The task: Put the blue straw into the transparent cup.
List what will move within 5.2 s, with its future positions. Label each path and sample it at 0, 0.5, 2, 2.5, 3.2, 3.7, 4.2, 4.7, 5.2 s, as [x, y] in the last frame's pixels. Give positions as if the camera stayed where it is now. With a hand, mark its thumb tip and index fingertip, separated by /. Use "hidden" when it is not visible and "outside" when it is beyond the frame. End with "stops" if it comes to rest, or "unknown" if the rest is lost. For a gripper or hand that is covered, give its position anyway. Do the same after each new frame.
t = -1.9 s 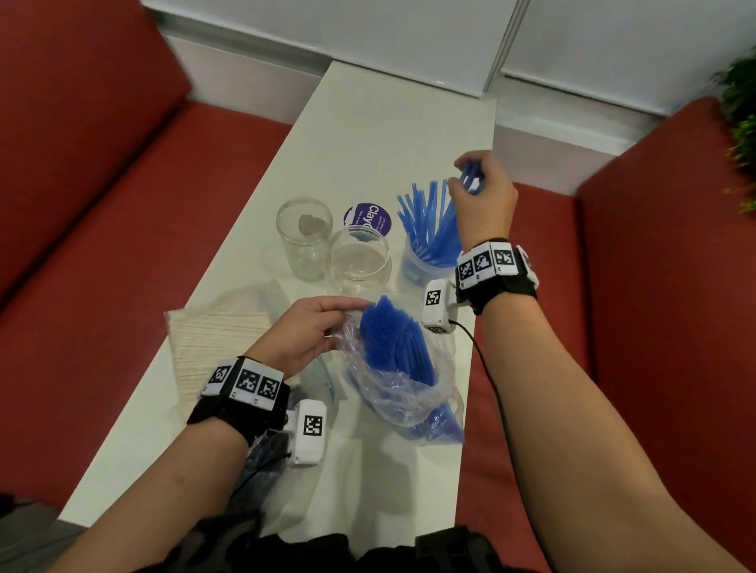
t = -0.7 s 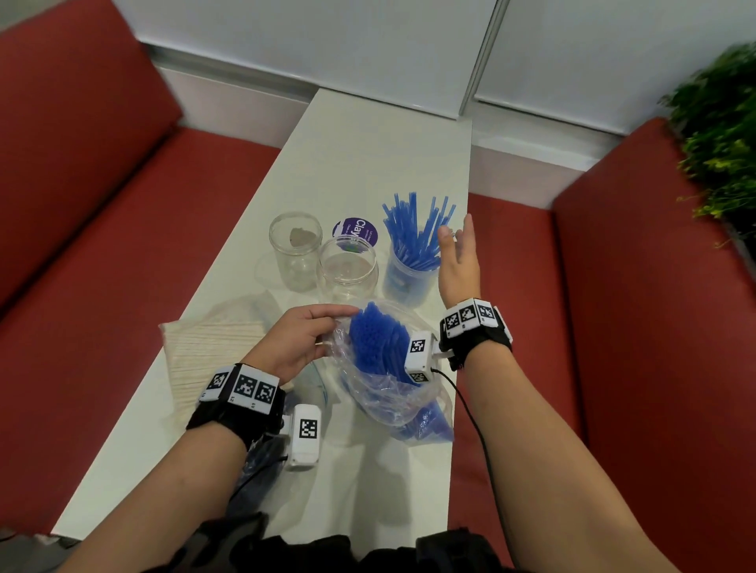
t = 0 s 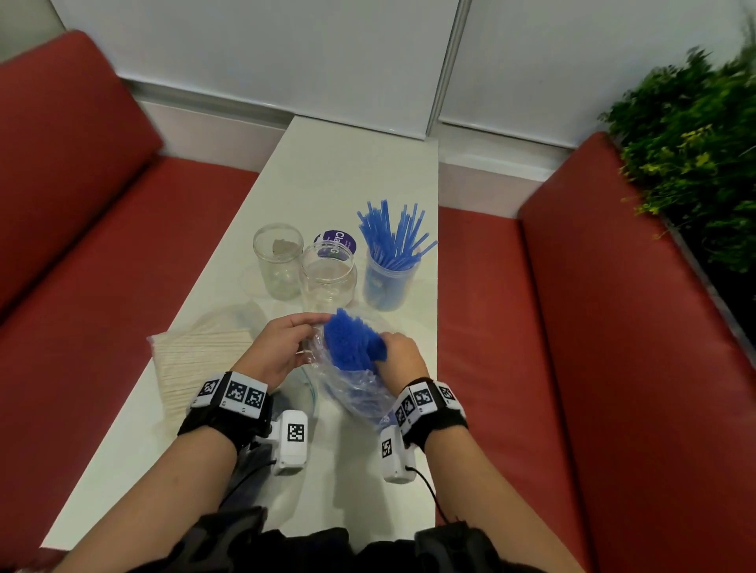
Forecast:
bunch of blue straws: [374, 348] [377, 342] [446, 224] [443, 197] [413, 213] hidden hidden hidden hidden
left hand: [312, 337]/[334, 321] [309, 335]/[333, 319] [309, 325]/[321, 307] [318, 315]/[326, 330] [311, 311]/[318, 315] [320, 305]/[317, 312] [310, 327]/[317, 333] [311, 340]/[319, 344] [324, 316]/[350, 341]
right hand: [382, 355]/[376, 350] [382, 356]/[377, 343] [425, 182]/[418, 214] [431, 158]/[429, 181] [395, 206]/[406, 189] [385, 228]/[397, 209] [387, 217]/[381, 195] [393, 371]/[395, 377] [402, 382]/[392, 371]

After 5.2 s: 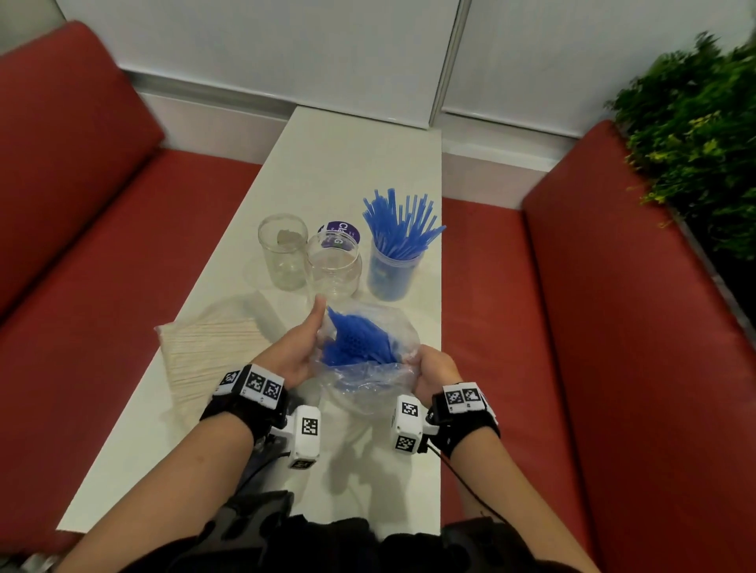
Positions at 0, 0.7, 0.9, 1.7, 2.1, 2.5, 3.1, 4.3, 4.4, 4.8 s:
clear plastic bag of blue straws: [365, 358] [360, 357] [357, 364] [344, 369] [355, 356] [354, 355] [358, 356] [369, 352] stops
bunch of blue straws: hidden hidden hidden hidden [377, 314] [383, 310] [387, 320] [447, 195] [439, 199] [414, 222]
left hand: [330, 304]/[356, 329] [345, 309]/[358, 321] [333, 313]/[350, 330] [329, 326]/[346, 333] [319, 327]/[324, 326] [320, 327]/[326, 327] [322, 326]/[327, 326] [321, 325]/[328, 326] stops
right hand: [407, 370]/[397, 358] [387, 345]/[380, 314] [391, 349]/[376, 308] [362, 349]/[361, 333] [376, 320]/[380, 322] [374, 312]/[370, 309] [382, 326]/[389, 329] [445, 175]/[446, 180] [432, 185]/[436, 190] [397, 228]/[404, 224]

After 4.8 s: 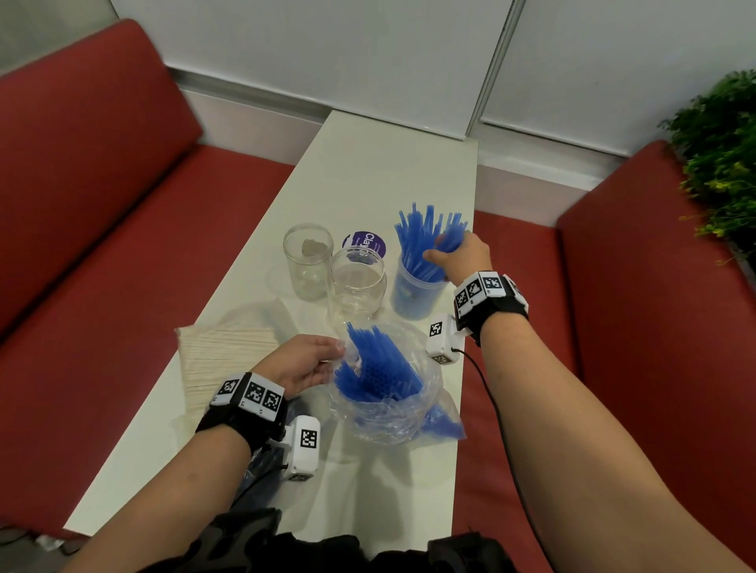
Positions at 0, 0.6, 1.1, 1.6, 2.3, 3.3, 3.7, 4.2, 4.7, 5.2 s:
bunch of blue straws: hidden hidden hidden hidden [398, 384] [435, 340] [490, 245] [488, 216] [447, 238] hidden
right hand: [428, 251]/[436, 247] [402, 256]/[421, 221] [409, 232]/[447, 204] [441, 255]/[422, 236] [389, 407]/[379, 378] [412, 330]/[422, 332] [473, 226]/[475, 235] [476, 197]/[477, 206] [427, 234]/[456, 205] [412, 241]/[424, 213]

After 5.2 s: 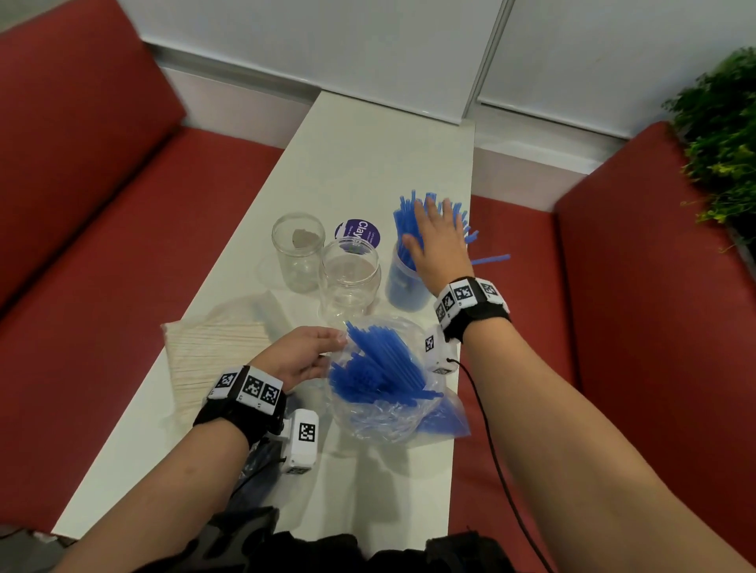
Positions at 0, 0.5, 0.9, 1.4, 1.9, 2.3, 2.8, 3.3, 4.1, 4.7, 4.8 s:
clear plastic bag of blue straws: [386, 383] [383, 384] [384, 386] [385, 390] [376, 395] [379, 394] [382, 400] [382, 397] [388, 403] [385, 396] [385, 395]
bunch of blue straws: hidden hidden hidden hidden [401, 379] [424, 364] [439, 354] [430, 356] [501, 236] [454, 225] [445, 232]
left hand: [346, 340]/[354, 340] [345, 342]/[353, 340] [344, 345]/[351, 344] [342, 342]/[355, 347] [346, 344]/[361, 345] [343, 350]/[357, 353] [347, 355]/[360, 357] [344, 351]/[357, 356] [343, 353]/[356, 355] [343, 344]/[358, 349] [342, 345]/[356, 348]
right hand: [408, 232]/[420, 202] [452, 227]/[488, 214] [412, 241]/[441, 208] [439, 371]/[411, 360] [381, 390]/[385, 380] [406, 360]/[404, 363] [411, 331]/[412, 362] [400, 337]/[409, 367] [485, 206]/[489, 225] [433, 213]/[438, 224] [426, 224]/[433, 235]

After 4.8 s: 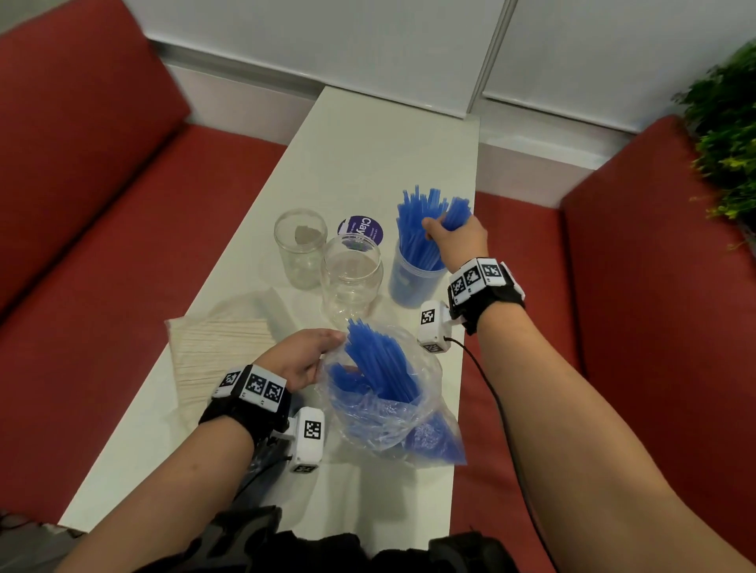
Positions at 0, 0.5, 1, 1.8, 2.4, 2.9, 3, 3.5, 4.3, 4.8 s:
clear plastic bag of blue straws: [386, 392] [384, 392] [385, 391] [381, 396] [376, 399] [379, 399] [378, 398] [380, 415] [379, 412] [378, 423]
bunch of blue straws: hidden hidden hidden [377, 359] [415, 353] [430, 343] [417, 356] [444, 302] [415, 323] [371, 312]
left hand: [344, 341]/[358, 345] [344, 343]/[357, 344] [345, 342]/[357, 343] [351, 345]/[365, 349] [346, 350]/[362, 353] [348, 351]/[364, 355] [347, 350]/[361, 354] [351, 353]/[364, 359] [350, 362]/[362, 362] [362, 348]/[367, 354]
right hand: [428, 220]/[435, 232] [421, 209]/[438, 209] [420, 210]/[447, 189] [382, 393]/[378, 346] [395, 349]/[402, 337] [393, 326]/[414, 339] [386, 349]/[402, 357] [426, 245]/[440, 285] [385, 287]/[404, 313] [329, 317]/[349, 318]

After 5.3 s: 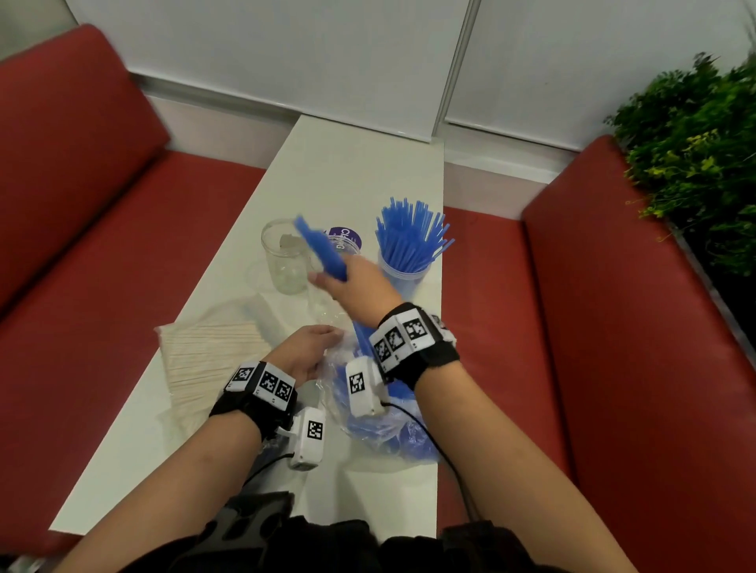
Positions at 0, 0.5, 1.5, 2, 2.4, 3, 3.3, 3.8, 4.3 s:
clear plastic bag of blue straws: [372, 405] [378, 406] [379, 390] [376, 377] [377, 373] [375, 377] [373, 377] [371, 382] [379, 391]
bunch of blue straws: [337, 274] [375, 251] [462, 227] [450, 203] [431, 219] hidden hidden hidden hidden
left hand: [343, 336]/[351, 341] [342, 339]/[344, 344] [336, 334]/[347, 339] [332, 324]/[341, 330] [334, 321]/[343, 327] [331, 325]/[338, 331] [329, 327]/[336, 333] [329, 332]/[339, 338] [353, 339]/[363, 346]
right hand: [311, 275]/[325, 284] [350, 215]/[358, 239] [444, 205]/[443, 225] [429, 193]/[435, 197] [413, 216]/[424, 203] [396, 222]/[417, 198] [413, 227]/[439, 209] [452, 358]/[451, 311] [387, 389]/[424, 329]

